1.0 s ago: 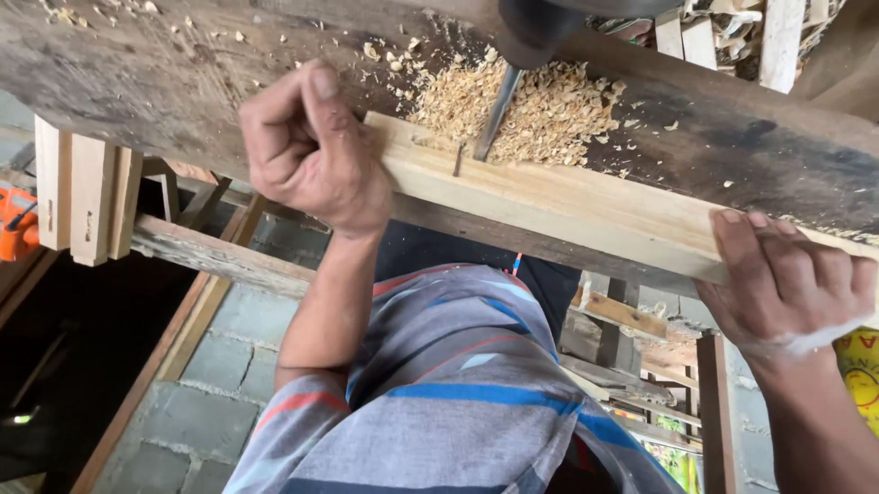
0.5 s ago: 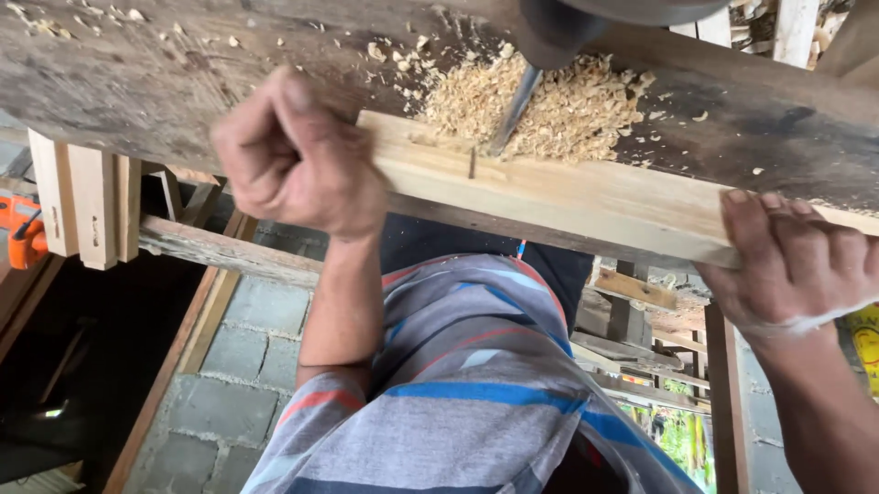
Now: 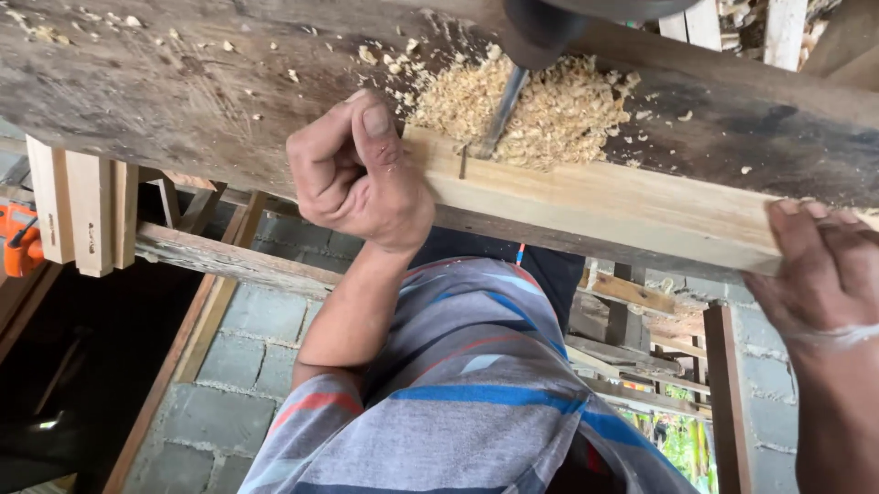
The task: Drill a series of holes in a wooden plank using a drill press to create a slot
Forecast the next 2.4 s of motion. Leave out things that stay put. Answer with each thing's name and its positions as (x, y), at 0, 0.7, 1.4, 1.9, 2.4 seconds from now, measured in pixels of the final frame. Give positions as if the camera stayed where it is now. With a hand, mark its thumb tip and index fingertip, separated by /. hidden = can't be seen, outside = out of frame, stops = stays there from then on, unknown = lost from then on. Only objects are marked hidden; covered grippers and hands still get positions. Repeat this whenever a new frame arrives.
long pale wooden plank: (662, 215) (622, 208) (698, 225) (604, 206) (676, 237)
left hand: (370, 121)/(367, 135) (282, 99)/(285, 107) (431, 119)/(415, 116) (269, 76)/(267, 78) (405, 132)/(386, 119)
right hand: (740, 270)/(781, 210) (682, 258)/(744, 186) (770, 260)/(815, 216) (662, 252)/(723, 187) (744, 238)/(799, 214)

